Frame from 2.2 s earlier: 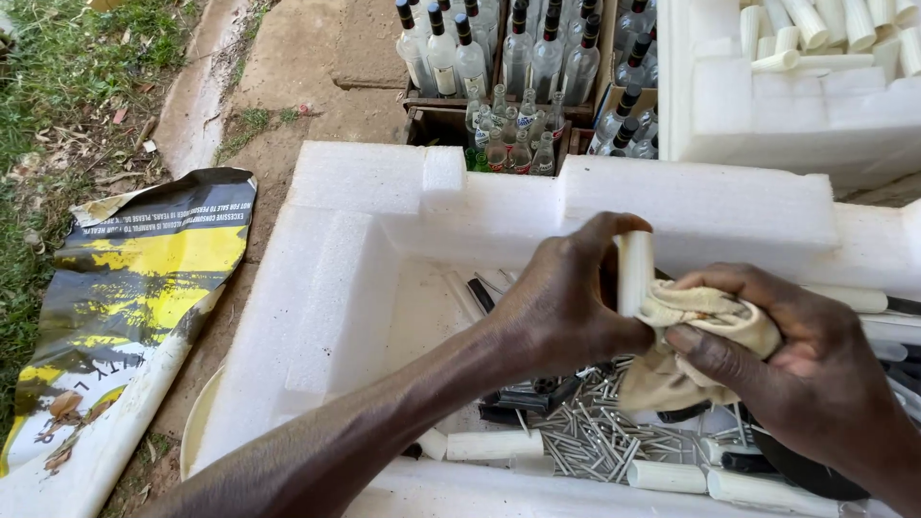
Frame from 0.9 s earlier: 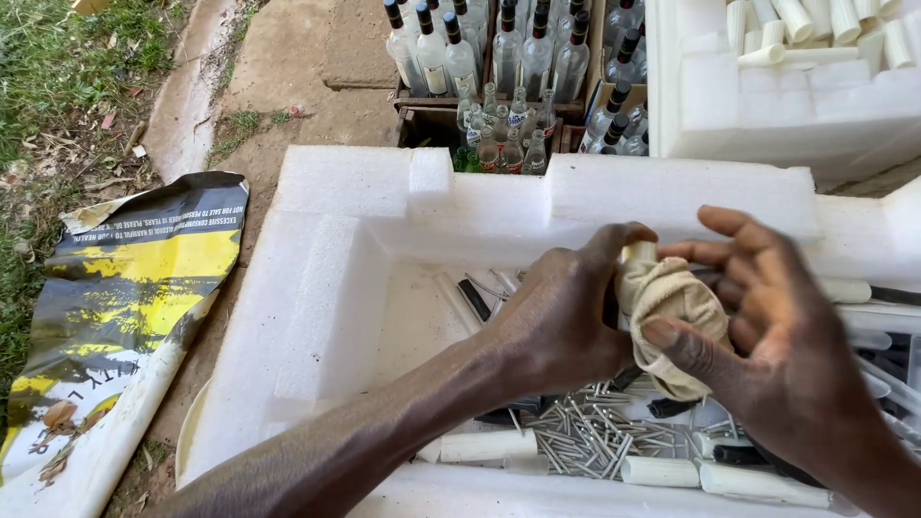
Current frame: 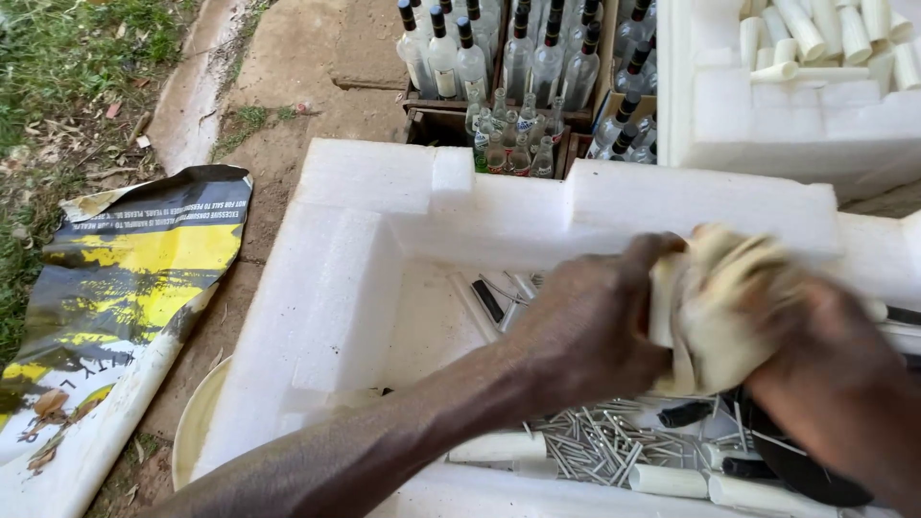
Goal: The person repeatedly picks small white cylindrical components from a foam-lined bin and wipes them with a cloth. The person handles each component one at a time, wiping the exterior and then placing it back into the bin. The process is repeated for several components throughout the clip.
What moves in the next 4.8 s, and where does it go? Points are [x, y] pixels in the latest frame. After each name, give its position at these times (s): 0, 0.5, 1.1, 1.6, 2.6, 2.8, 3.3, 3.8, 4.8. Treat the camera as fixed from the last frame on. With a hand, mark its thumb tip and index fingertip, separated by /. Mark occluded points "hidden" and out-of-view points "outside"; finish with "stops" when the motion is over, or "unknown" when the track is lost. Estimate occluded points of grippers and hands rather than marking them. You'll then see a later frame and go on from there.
beige wiping cloth: [724, 305] [746, 321] [736, 322] [724, 307] [714, 293] [717, 315] [713, 312] [692, 304] [631, 422]
white ribbed plastic tube: [663, 305] [715, 306] [713, 330] [679, 319] [699, 326] [689, 316] [683, 320] [677, 303] [667, 275]
left hand: [658, 357]/[678, 253] [733, 371]/[721, 252] [730, 397]/[728, 284] [703, 385]/[694, 278] [712, 387]/[684, 298] [702, 377]/[684, 283] [703, 371]/[678, 298] [677, 370]/[666, 292] [696, 327]/[650, 217]
right hand: [738, 293]/[694, 269] [751, 255]/[700, 246] [751, 250]/[694, 253] [701, 295]/[698, 263] [739, 263]/[681, 277] [725, 257]/[663, 303] [699, 287]/[662, 309] [658, 324]/[663, 277] [701, 287]/[653, 253]

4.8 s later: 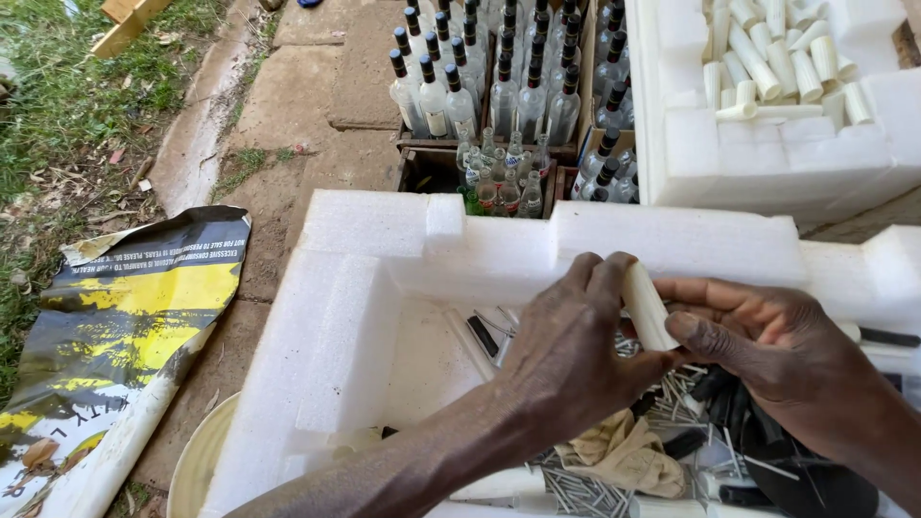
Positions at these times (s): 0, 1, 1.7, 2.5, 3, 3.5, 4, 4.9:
beige wiping cloth: [622, 453] hidden [738, 348] [827, 296] [823, 323] [835, 319] [806, 320] [861, 354]
long black rubber tube: hidden hidden hidden hidden hidden [670, 418] [697, 434] [739, 500]
left hand: [676, 358]/[628, 255] [625, 461]/[599, 451] [631, 282]/[646, 306] [601, 384]/[605, 335] [615, 388]/[626, 345] [610, 373]/[624, 329] [653, 407]/[622, 359] [682, 420]/[692, 404]
right hand: [680, 319]/[635, 286] [819, 106]/[827, 95] [721, 320]/[693, 300] [819, 273]/[773, 303] [797, 295]/[745, 336] [843, 245]/[755, 319] [826, 244]/[753, 274] [856, 317]/[801, 331]

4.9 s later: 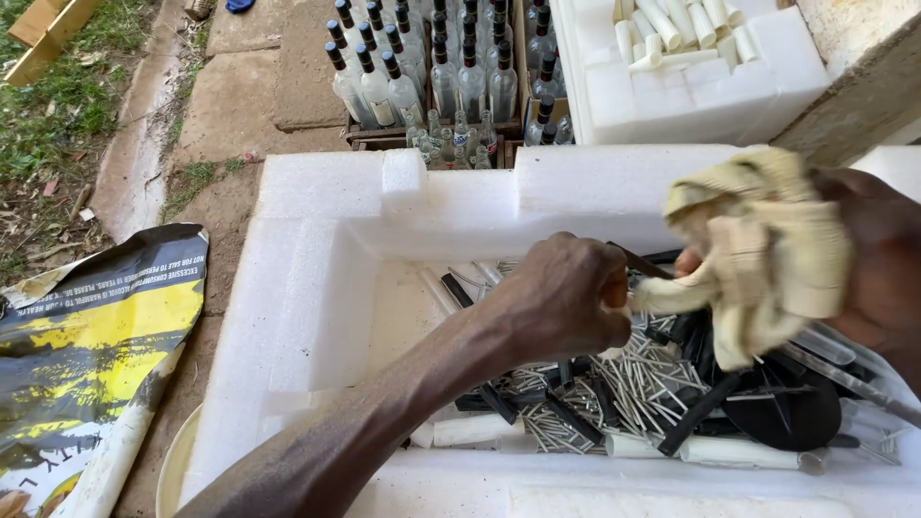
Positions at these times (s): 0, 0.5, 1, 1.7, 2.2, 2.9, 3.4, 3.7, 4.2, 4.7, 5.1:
beige wiping cloth: [755, 252] [716, 232] [609, 258] [624, 244] [601, 245] [648, 244] [595, 255] [580, 268] [614, 230] [607, 305] [658, 233]
white ribbed plastic tube: [568, 287] [554, 274] [563, 269] [583, 263] [586, 281] [587, 245] [588, 300] [588, 291] [587, 275] [574, 239] [584, 247]
left hand: [613, 328]/[620, 313] [554, 244]/[572, 229] [593, 291]/[613, 257] [585, 290]/[584, 234] [589, 310]/[569, 209] [590, 271]/[600, 213] [594, 326]/[606, 278] [580, 315]/[587, 250] [591, 309]/[590, 238] [584, 285]/[598, 230] [578, 291]/[599, 210]
right hand: [751, 222]/[712, 244] [731, 146]/[681, 181] [619, 264]/[600, 211] [622, 277]/[617, 227] [597, 265]/[581, 235] [645, 230]/[652, 201] [593, 295]/[579, 253] [597, 306]/[578, 269] [619, 256]/[617, 226] [587, 314]/[579, 252] [663, 198]/[646, 181]

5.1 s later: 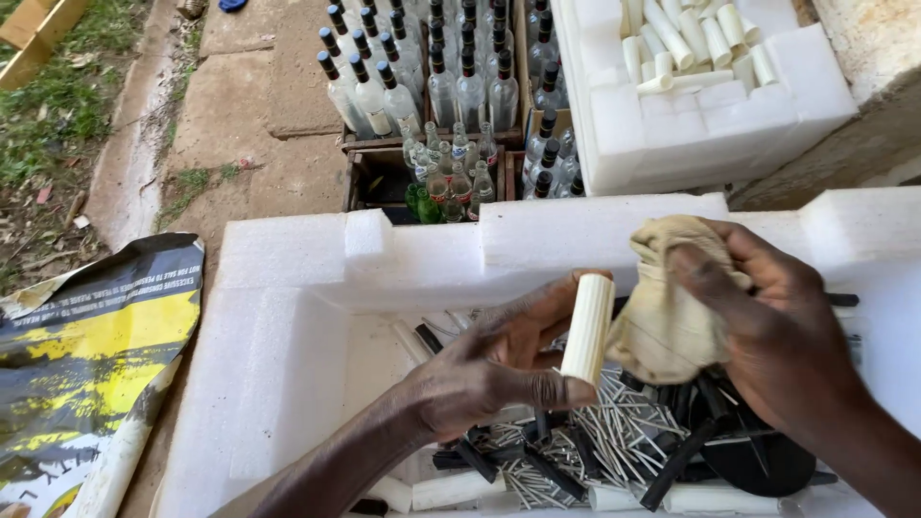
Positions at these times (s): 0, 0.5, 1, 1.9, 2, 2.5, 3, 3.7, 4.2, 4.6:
beige wiping cloth: [671, 302] [628, 346] [627, 342] [621, 339] [615, 349] [612, 346] [626, 411] [610, 429] [650, 383] [656, 371]
white ribbed plastic tube: [587, 331] [584, 343] [586, 350] [584, 352] [575, 347] [576, 348] [601, 332] [575, 325] [741, 43] [691, 11]
left hand: [580, 399]/[604, 277] [587, 399]/[589, 291] [594, 397]/[598, 299] [601, 410]/[595, 304] [599, 403]/[592, 310] [597, 403]/[589, 288] [622, 399]/[608, 283] [603, 379]/[569, 262] [611, 435]/[611, 374] [597, 384]/[583, 379]
right hand: [677, 266]/[656, 238] [589, 345]/[601, 285] [592, 346]/[585, 310] [591, 350]/[591, 279] [590, 363]/[587, 286] [589, 351]/[574, 287] [626, 320]/[576, 312] [587, 372]/[567, 312] [771, 47]/[786, 61] unknown

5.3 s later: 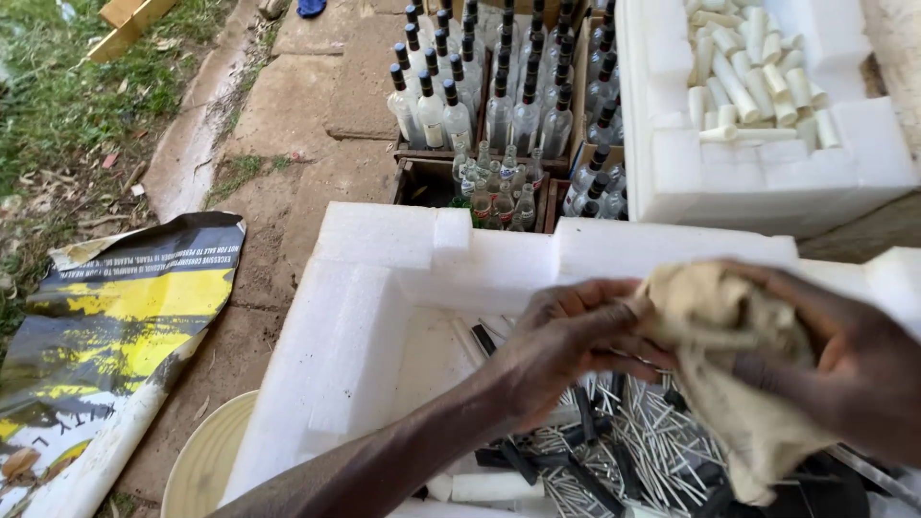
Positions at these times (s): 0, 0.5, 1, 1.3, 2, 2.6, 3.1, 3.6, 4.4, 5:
beige wiping cloth: [731, 360] [708, 345] [722, 333] [721, 347] [693, 356] [690, 358] [696, 340] [687, 333] [666, 368] [655, 368]
white ribbed plastic tube: hidden hidden hidden hidden hidden [447, 476] [605, 353] [647, 368] [658, 411] [643, 401]
left hand: [645, 309]/[663, 306] [509, 413]/[488, 367] [512, 353]/[528, 329] [423, 437]/[414, 433] [405, 463]/[397, 486] [444, 493]/[458, 454] [613, 362]/[618, 329] [672, 408]/[661, 333] [671, 452]/[643, 274] [660, 427]/[619, 253]
right hand: [719, 358]/[698, 281] [692, 328]/[676, 288] [711, 316]/[698, 267] [702, 327]/[691, 282] [669, 342]/[648, 306] [667, 345]/[646, 316] [676, 331]/[651, 308] [674, 342]/[635, 307] [635, 368]/[636, 341] [643, 384]/[636, 344]

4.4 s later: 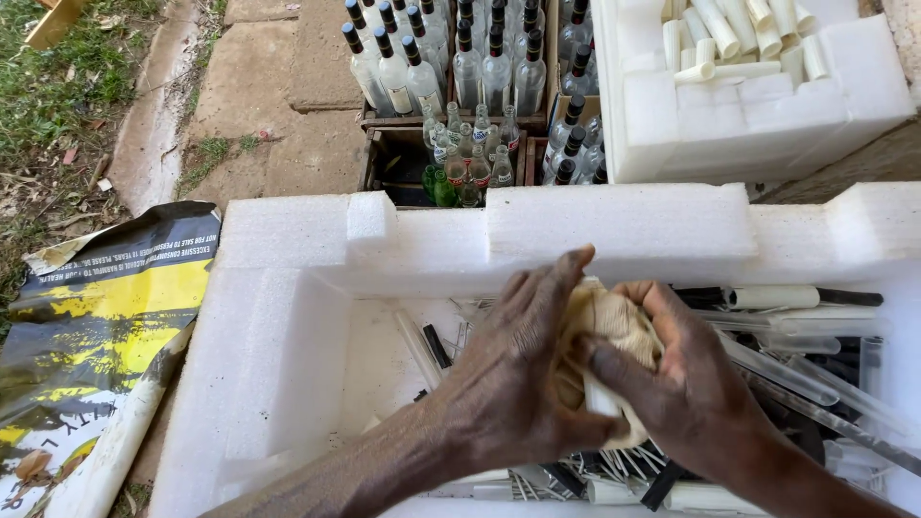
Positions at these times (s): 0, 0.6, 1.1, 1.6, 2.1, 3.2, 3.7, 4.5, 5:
beige wiping cloth: [612, 345] [598, 348] [620, 331] [620, 328] [623, 356] [625, 331] [619, 351] [605, 345] [628, 332]
white ribbed plastic tube: [602, 394] [585, 385] [621, 357] [607, 393] [595, 342] [603, 395] [598, 352] [604, 375] [608, 391]
left hand: [617, 437]/[584, 243] [604, 411]/[556, 222] [642, 425]/[566, 226] [630, 454]/[594, 248] [617, 407]/[547, 212] [624, 455]/[590, 251] [614, 409]/[546, 214] [602, 397]/[540, 214] [625, 452]/[594, 252]
right hand: [584, 346]/[588, 314] [587, 365]/[586, 318] [616, 292]/[574, 284] [585, 331]/[581, 309] [605, 323]/[557, 302] [585, 331]/[575, 287] [610, 335]/[546, 294] [600, 360]/[575, 283] [600, 309]/[572, 302]

